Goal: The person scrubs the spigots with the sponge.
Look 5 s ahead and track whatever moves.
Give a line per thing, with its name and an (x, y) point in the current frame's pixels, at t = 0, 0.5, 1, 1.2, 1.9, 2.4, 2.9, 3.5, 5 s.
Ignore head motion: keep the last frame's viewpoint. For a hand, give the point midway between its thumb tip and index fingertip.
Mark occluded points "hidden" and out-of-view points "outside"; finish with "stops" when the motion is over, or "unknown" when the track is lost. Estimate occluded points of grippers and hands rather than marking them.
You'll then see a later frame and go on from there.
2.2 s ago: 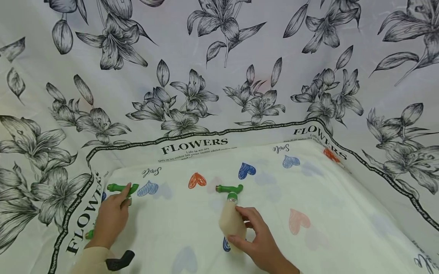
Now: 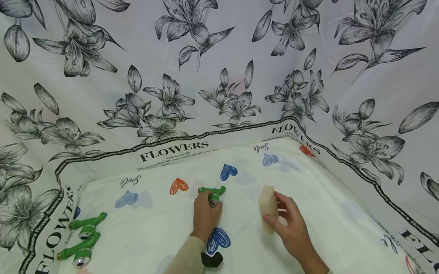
beige sponge: (268, 207) (245, 209) (213, 216) (208, 222) (211, 220) (212, 219) (205, 226) stops
green spigot with chrome knob: (213, 193) (203, 195) (191, 211) (192, 208) (194, 219) (195, 217) (192, 211) (191, 215) (190, 211)
left hand: (211, 198) (194, 190) (185, 198) (186, 202) (188, 205) (187, 205) (184, 205) stops
right hand: (264, 205) (240, 206) (206, 215) (200, 220) (203, 216) (204, 215) (198, 225) (198, 226) (196, 229)

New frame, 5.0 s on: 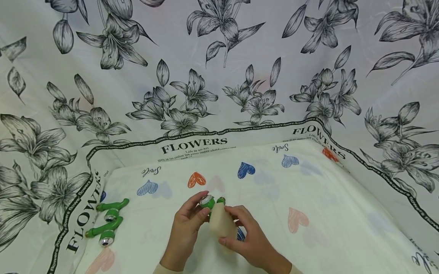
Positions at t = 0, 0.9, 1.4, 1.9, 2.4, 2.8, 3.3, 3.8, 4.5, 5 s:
beige sponge: (222, 223) (231, 215) (228, 217) (222, 223) (224, 223) (230, 216) (226, 219) (222, 222) (230, 218) (239, 206)
green spigot with chrome knob: (211, 205) (215, 214) (214, 213) (210, 206) (210, 208) (215, 215) (212, 214) (206, 210) (212, 214) (218, 216)
left hand: (204, 201) (208, 204) (207, 203) (204, 202) (206, 205) (208, 207) (206, 206) (200, 205) (200, 212) (203, 214)
right hand: (216, 224) (224, 211) (221, 214) (215, 224) (216, 222) (222, 212) (220, 217) (217, 222) (224, 215) (231, 204)

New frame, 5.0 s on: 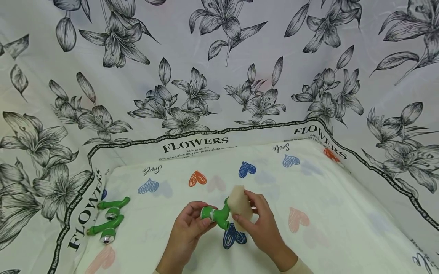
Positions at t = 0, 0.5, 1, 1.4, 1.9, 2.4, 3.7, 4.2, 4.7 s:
beige sponge: (240, 205) (234, 211) (231, 216) (228, 220) (231, 216) (238, 206) (228, 219) (230, 217) (240, 206)
green spigot with chrome knob: (219, 215) (216, 214) (215, 214) (212, 212) (214, 213) (219, 216) (211, 212) (213, 213) (219, 216)
right hand: (232, 203) (228, 208) (226, 214) (224, 218) (225, 211) (232, 203) (224, 217) (224, 213) (233, 203)

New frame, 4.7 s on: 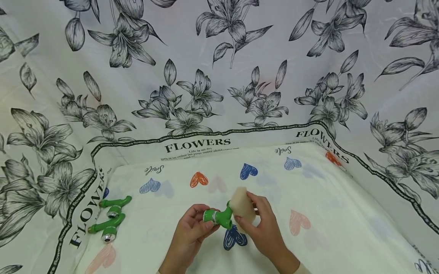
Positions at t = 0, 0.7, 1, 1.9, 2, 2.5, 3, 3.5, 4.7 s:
beige sponge: (242, 207) (235, 214) (228, 217) (239, 205) (239, 205) (234, 211) (229, 218) (234, 211) (223, 222)
green spigot with chrome knob: (221, 217) (220, 215) (217, 213) (223, 215) (223, 214) (220, 213) (216, 211) (219, 213) (213, 203)
left hand: (207, 216) (212, 216) (217, 221) (220, 223) (220, 223) (219, 221) (217, 220) (218, 221) (211, 214)
right hand: (235, 205) (229, 210) (223, 216) (232, 202) (233, 202) (228, 208) (223, 215) (228, 207) (218, 222)

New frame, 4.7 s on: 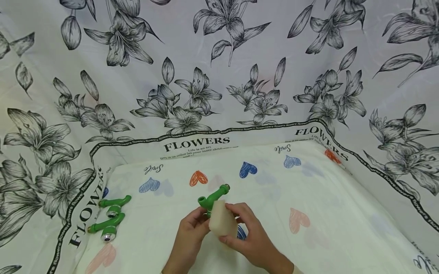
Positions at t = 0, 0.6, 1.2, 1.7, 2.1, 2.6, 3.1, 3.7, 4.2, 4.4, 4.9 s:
beige sponge: (222, 221) (229, 218) (230, 220) (222, 221) (228, 220) (229, 220) (225, 226) (231, 215) (225, 223) (222, 223) (228, 217)
right hand: (217, 221) (222, 213) (222, 214) (217, 218) (220, 215) (221, 215) (218, 222) (223, 211) (218, 221) (216, 223) (221, 214)

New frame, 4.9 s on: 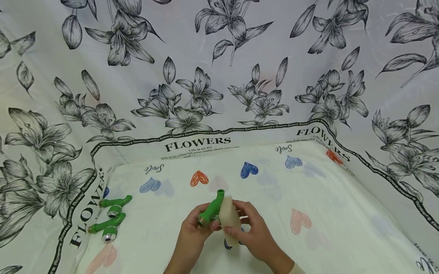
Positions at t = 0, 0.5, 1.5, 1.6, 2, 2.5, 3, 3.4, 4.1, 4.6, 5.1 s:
beige sponge: (229, 218) (228, 221) (229, 219) (230, 218) (223, 225) (220, 221) (226, 214) (231, 211) (221, 220) (225, 217) (231, 212)
green spigot with chrome knob: (213, 209) (211, 205) (213, 204) (215, 206) (206, 206) (204, 206) (205, 208) (208, 209) (203, 207) (205, 208) (209, 210)
left hand: (214, 215) (211, 213) (207, 208) (209, 208) (206, 207) (202, 206) (205, 209) stops
right hand: (222, 215) (221, 217) (221, 217) (222, 215) (217, 224) (215, 223) (222, 213) (226, 207) (217, 222) (220, 217) (226, 209)

